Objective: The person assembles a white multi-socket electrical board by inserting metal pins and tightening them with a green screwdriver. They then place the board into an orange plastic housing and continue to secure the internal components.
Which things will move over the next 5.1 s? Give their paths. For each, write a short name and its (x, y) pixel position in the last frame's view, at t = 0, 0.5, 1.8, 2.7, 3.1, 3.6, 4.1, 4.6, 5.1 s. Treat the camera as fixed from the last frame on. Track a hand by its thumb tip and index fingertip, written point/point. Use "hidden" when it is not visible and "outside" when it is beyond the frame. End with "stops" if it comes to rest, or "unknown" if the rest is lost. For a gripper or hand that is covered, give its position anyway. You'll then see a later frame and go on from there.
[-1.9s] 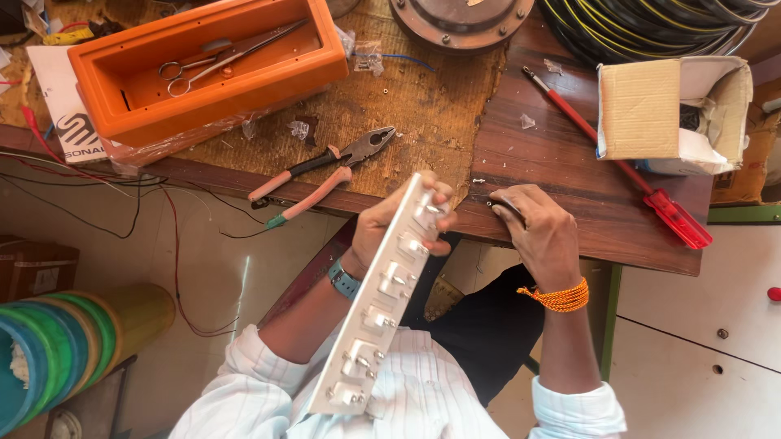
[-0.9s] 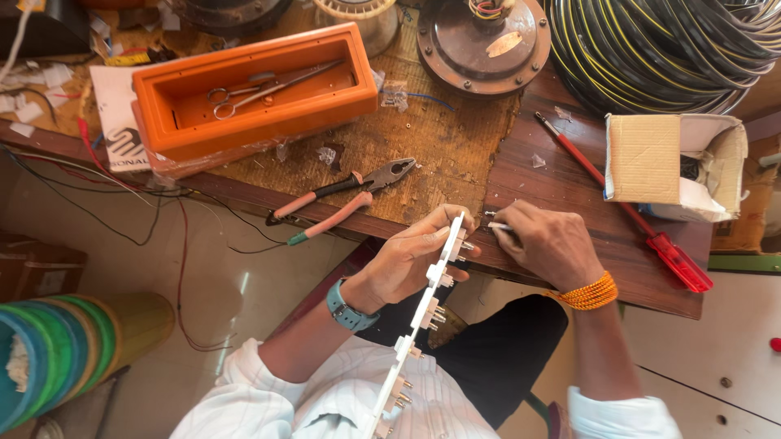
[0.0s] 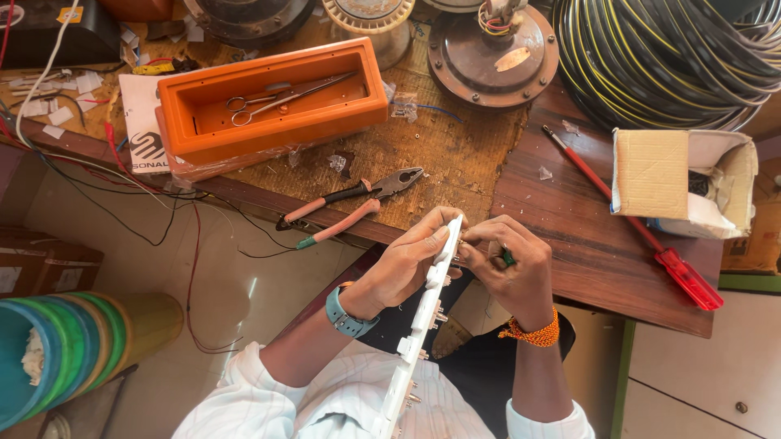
green screwdriver: (505, 257) (505, 255) (501, 265) (501, 263) (502, 267) (519, 250) (510, 248) (510, 246) (509, 241)
left hand: (445, 228)/(463, 224) (443, 229)/(462, 223) (447, 228)/(463, 224) (447, 225)/(465, 220) (450, 225)/(469, 219) (458, 228)/(478, 215) (459, 225)/(479, 214) stops
right hand: (459, 245)/(468, 237) (459, 246)/(467, 233) (463, 244)/(473, 231) (479, 237)/(471, 230) (465, 241)/(474, 234) (484, 239)/(506, 197) (483, 244)/(500, 181) (504, 242)/(502, 177) (490, 222)/(495, 176)

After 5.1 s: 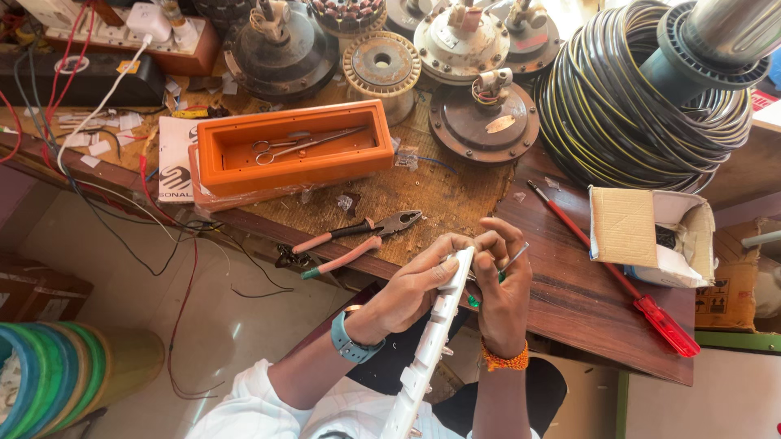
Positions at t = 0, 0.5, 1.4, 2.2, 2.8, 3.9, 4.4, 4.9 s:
white multi-socket board: (431, 346) (431, 345) (431, 341) (413, 320) (406, 333) (437, 368) (427, 362) (432, 364)
green screwdriver: (498, 276) (497, 288) (522, 288) (559, 265) (570, 275) (578, 293) (568, 276) (527, 266)
left hand: (457, 257)/(476, 250) (456, 264)/(481, 253) (454, 256)/(471, 244) (437, 252)/(453, 245) (437, 286)/(465, 250) (467, 317)/(475, 274) (452, 306)/(453, 279) (457, 308)/(463, 270)
right hand: (482, 257)/(487, 219) (474, 274)/(487, 240) (506, 274)/(502, 247) (550, 271)/(545, 251) (540, 290)/(576, 252) (549, 293)/(583, 285) (556, 273)/(565, 267) (519, 275)/(528, 263)

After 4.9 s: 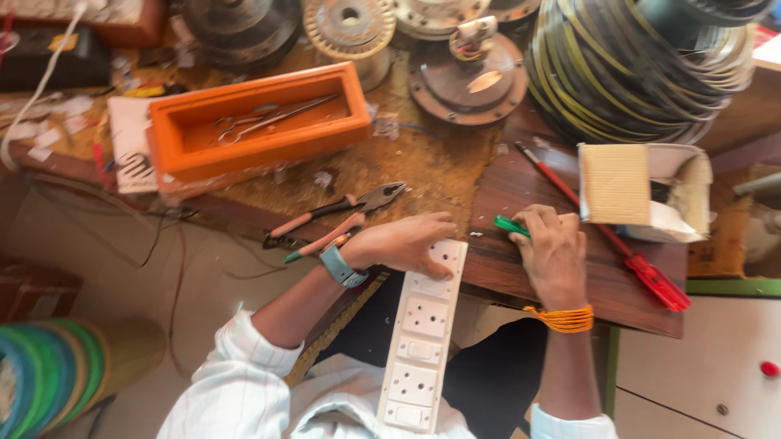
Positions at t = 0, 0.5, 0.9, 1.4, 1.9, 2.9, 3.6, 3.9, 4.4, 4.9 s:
green screwdriver: (519, 228) (571, 252) (540, 267) (524, 282) (496, 264) (497, 267) (495, 266) (482, 269) (499, 268) (504, 277)
left hand: (447, 277)/(452, 237) (453, 280)/(457, 249) (459, 281)/(464, 246) (461, 284)/(467, 243) (451, 275)/(447, 248) (455, 279)/(452, 251) (457, 275)/(460, 245) (458, 277)/(455, 247) (457, 278)/(457, 246) (460, 280)/(460, 252)
right hand: (511, 238)/(520, 224) (568, 260)/(628, 225) (529, 266)/(587, 250) (512, 283)/(543, 261) (490, 273)/(513, 260) (484, 279)/(502, 252) (483, 285)/(499, 257) (478, 283)/(489, 267) (488, 272)/(503, 244) (490, 280)/(518, 261)

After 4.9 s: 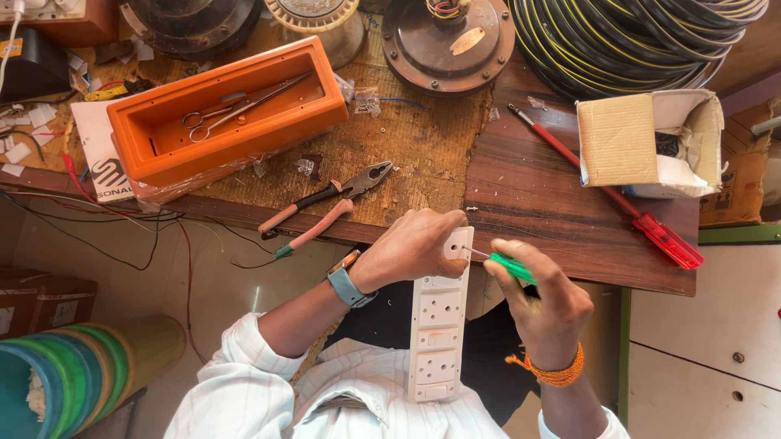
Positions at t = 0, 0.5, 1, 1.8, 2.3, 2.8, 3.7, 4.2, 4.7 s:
white multi-socket board: (439, 315) (438, 317) (443, 287) (452, 145) (479, 159) (482, 149) stops
green screwdriver: (503, 262) (497, 270) (568, 241) (569, 272) (570, 289) (504, 295) (482, 345) (501, 320) (540, 345)
small metal screw: (471, 209) (471, 209) (471, 209) (512, 242) (543, 267) (493, 270) hidden hidden hidden
left hand: (459, 264)/(457, 234) (457, 265)/(453, 234) (457, 236)/(455, 205) (357, 145)/(357, 125) (426, 192)/(422, 158) (480, 283)/(486, 266) (454, 302)/(460, 295) (463, 328)/(465, 323) (547, 343)/(552, 335)
right hand: (489, 265)/(517, 244) (481, 280)/(496, 258) (569, 235)/(588, 235) (517, 214)/(502, 196) (550, 265)/(544, 256) (499, 276)/(503, 255) (479, 285)/(469, 299) (481, 301)/(471, 305) (539, 300)/(522, 303)

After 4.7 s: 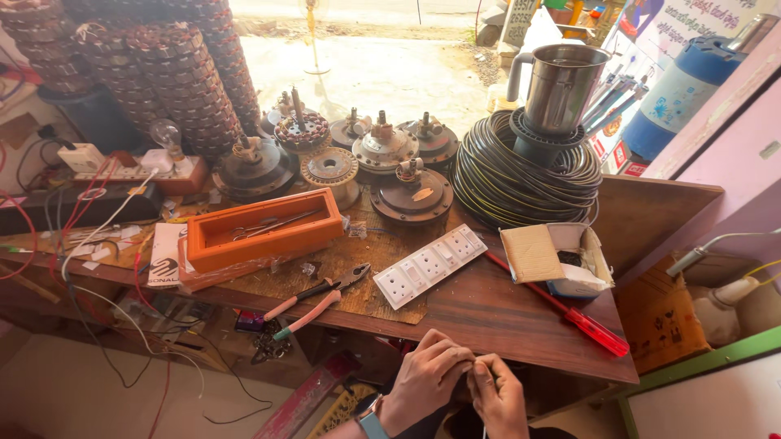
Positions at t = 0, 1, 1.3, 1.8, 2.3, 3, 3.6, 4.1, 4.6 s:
green screwdriver: (487, 409) (481, 313) (489, 312) stops
left hand: (469, 364)/(470, 355) (462, 278)/(456, 254) (467, 286)/(460, 263) (460, 272)/(458, 253) (468, 281)/(463, 254) (468, 282)/(456, 253) (474, 285)/(469, 263) (478, 282)/(484, 280) (473, 272)/(474, 259)
right hand: (478, 362)/(469, 372) (469, 286)/(468, 291) (476, 280)/(474, 286) (475, 284)/(473, 290) (479, 281)/(476, 286) (473, 286)/(470, 291) (483, 283)/(479, 288) stops

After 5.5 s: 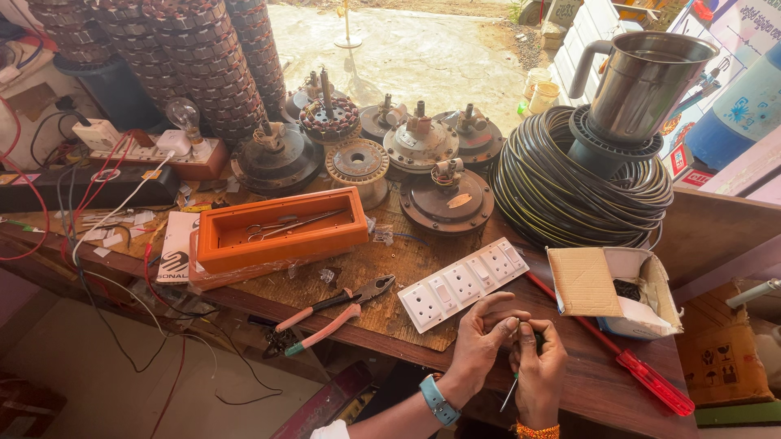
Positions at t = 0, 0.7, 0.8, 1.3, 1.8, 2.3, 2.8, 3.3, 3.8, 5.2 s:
left hand: (516, 320)/(514, 295) (522, 316)/(517, 317) (522, 316)/(518, 314) (515, 320)/(520, 318) (522, 315)/(519, 318) (523, 314)/(518, 318) (515, 319)/(516, 320) (513, 314)/(510, 330) (505, 330)/(490, 330) (445, 293)/(449, 291)

